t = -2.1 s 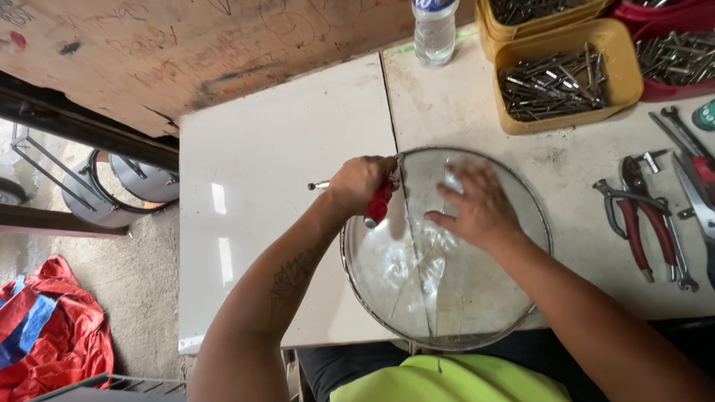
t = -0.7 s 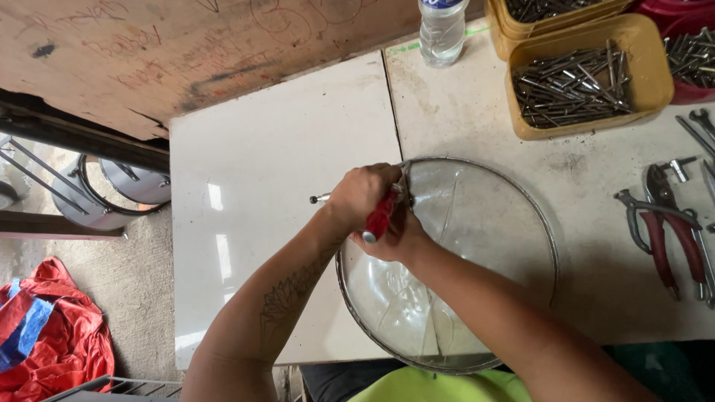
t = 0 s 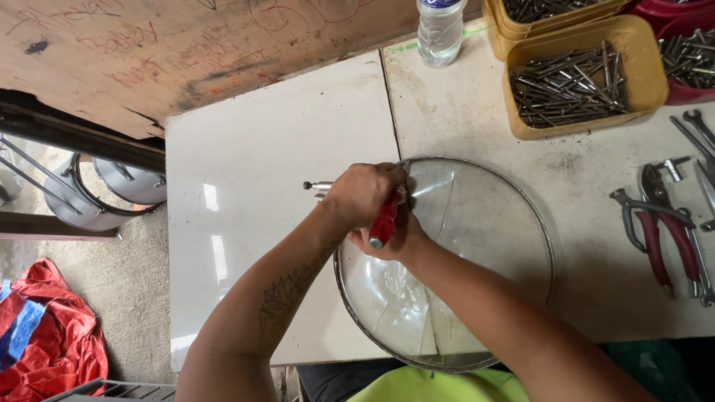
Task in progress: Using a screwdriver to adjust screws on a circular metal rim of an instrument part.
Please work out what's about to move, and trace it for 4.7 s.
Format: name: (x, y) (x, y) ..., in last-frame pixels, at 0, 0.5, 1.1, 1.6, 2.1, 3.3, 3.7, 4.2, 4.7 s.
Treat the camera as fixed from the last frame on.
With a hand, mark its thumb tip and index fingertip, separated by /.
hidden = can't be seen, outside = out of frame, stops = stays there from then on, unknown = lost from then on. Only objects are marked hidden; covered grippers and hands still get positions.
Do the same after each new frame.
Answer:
clear drumhead with metal rim: (444, 262) (441, 263) (442, 262) (442, 262) (454, 257) stops
right hand: (343, 232)/(353, 214) (343, 232)/(354, 214) (345, 234)/(366, 218) (351, 242)/(362, 217) (348, 250)/(354, 223) (351, 250)/(359, 228) (347, 249)/(353, 219) (354, 250)/(363, 223) (353, 249)/(361, 220)

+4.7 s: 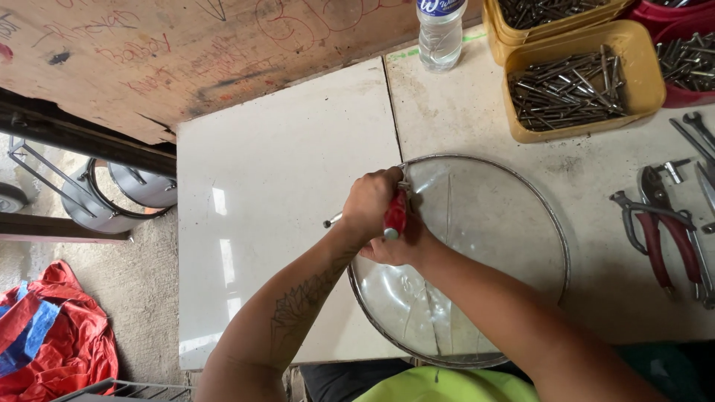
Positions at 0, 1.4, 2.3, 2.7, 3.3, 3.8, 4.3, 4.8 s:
red-handled screwdriver clamped in locking pliers: (398, 203) (398, 215) (398, 217) (399, 214) (400, 214) (388, 217) (385, 215) (388, 205)
left hand: (399, 196)/(395, 191) (403, 199)/(399, 191) (407, 202)/(405, 193) (407, 200)/(403, 192) (395, 214)/(398, 193) (397, 202)/(393, 194) (395, 201)/(390, 196) (399, 195)/(395, 189)
right hand: (357, 247)/(364, 220) (350, 249)/(358, 219) (355, 247)/(360, 219) (355, 247)/(357, 216) (356, 255)/(361, 246) (359, 261)/(353, 244) stops

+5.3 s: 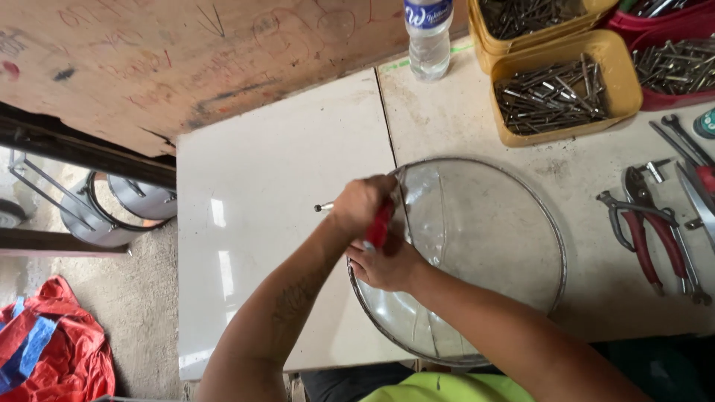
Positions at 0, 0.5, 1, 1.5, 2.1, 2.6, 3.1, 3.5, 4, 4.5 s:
red-handled screwdriver clamped in locking pliers: (383, 214) (391, 223) (384, 207) (394, 222) (387, 209) (383, 213) (388, 214) (392, 215) (387, 203) (321, 226)
left hand: (392, 200)/(389, 194) (396, 209)/(395, 200) (395, 201)/(392, 194) (394, 213)/(395, 199) (396, 201)/(391, 192) (391, 205)/(391, 194) (396, 200)/(397, 191) (398, 201)/(399, 192) (397, 192)/(395, 184) (329, 217)/(323, 206)

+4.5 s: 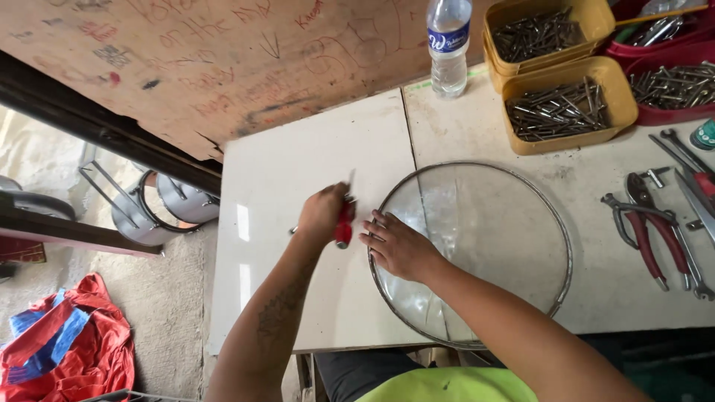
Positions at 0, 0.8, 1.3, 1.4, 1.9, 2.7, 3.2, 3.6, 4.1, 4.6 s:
clear drumhead with metal rim: (469, 254) (467, 248) (474, 241) (472, 239) (459, 243) (443, 244) (458, 239) (488, 241) (523, 237) (518, 245)
red-handled screwdriver clamped in locking pliers: (345, 214) (307, 256) stops
left hand: (353, 208)/(348, 198) (289, 223)/(282, 214) (337, 248)/(332, 238) (356, 264)/(350, 253) (356, 268)/(359, 262) (343, 274)/(347, 270) (394, 319)/(374, 290) (470, 376)/(442, 330) outside/(531, 336) outside/(519, 376)
right hand: (369, 255)/(359, 240) (534, 266)/(576, 256) (569, 243)/(569, 253) (568, 240)/(571, 251) (566, 231)/(569, 238) (572, 254)/(558, 226) (569, 233)/(560, 236) (543, 229)/(530, 249) (557, 234)/(541, 265) (565, 233)/(545, 263)

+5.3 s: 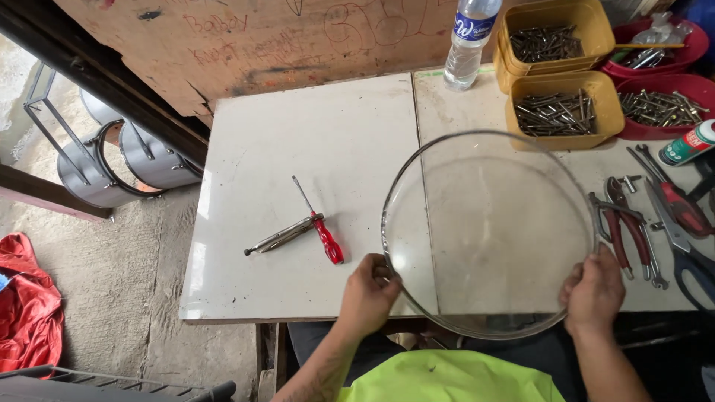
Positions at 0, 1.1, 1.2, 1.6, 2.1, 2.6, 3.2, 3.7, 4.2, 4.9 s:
clear drumhead with metal rim: (489, 233) (463, 235) (461, 233) (461, 234) (462, 234) (464, 234) (455, 235) stops
red-handled screwdriver clamped in locking pliers: (315, 220) (315, 205) (313, 192) (401, 177) (423, 183) (418, 183) (417, 187) (412, 186) (409, 183) (442, 188)
left hand: (399, 279)/(393, 266) (314, 207)/(302, 197) (318, 193)/(305, 185) (405, 176)/(403, 163) (418, 175)/(420, 178) (413, 178)/(413, 175) (414, 185)/(413, 176) (415, 184)/(413, 175) (413, 175)/(417, 168) (444, 186)/(445, 177)
right hand: (590, 258)/(592, 245) (422, 218)/(429, 183) (421, 216)/(428, 185) (423, 212)/(429, 184) (425, 213)/(430, 185) (425, 213)/(429, 187) (401, 215)/(392, 201) (361, 243)/(359, 223) (357, 240)/(358, 219) (358, 235)/(369, 224)

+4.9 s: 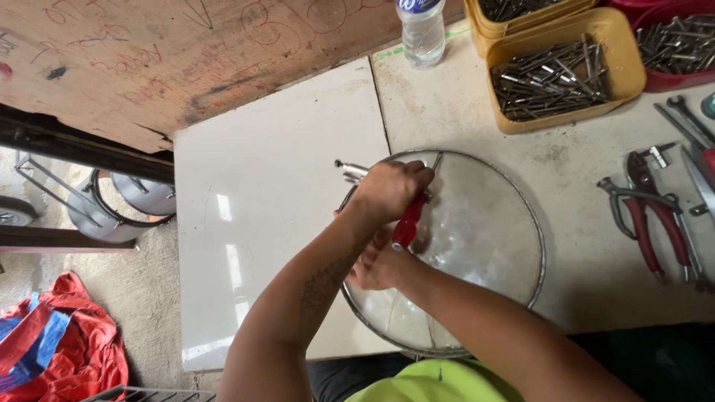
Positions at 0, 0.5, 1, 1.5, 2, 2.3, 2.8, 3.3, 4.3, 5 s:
red-handled screwdriver clamped in locking pliers: (413, 209) (367, 214) (375, 210) (379, 210) (382, 206) (393, 213) (386, 221) (381, 216) (389, 213) (391, 212)
left hand: (421, 197)/(419, 187) (376, 200)/(376, 191) (380, 199)/(382, 192) (386, 199)/(385, 194) (389, 198)/(386, 190) (393, 199)/(393, 191) (394, 201)/(389, 198) (389, 203)/(384, 196) (393, 199)/(392, 190) (395, 194)/(395, 188)
right hand: (331, 272)/(345, 254) (346, 284)/(337, 258) (347, 288)/(334, 261) (347, 290)/(336, 263) (345, 292)/(337, 264) (343, 291)/(343, 266) (343, 294)/(346, 267) (346, 291)/(338, 265) (340, 292)/(342, 270) (342, 292)/(345, 270)

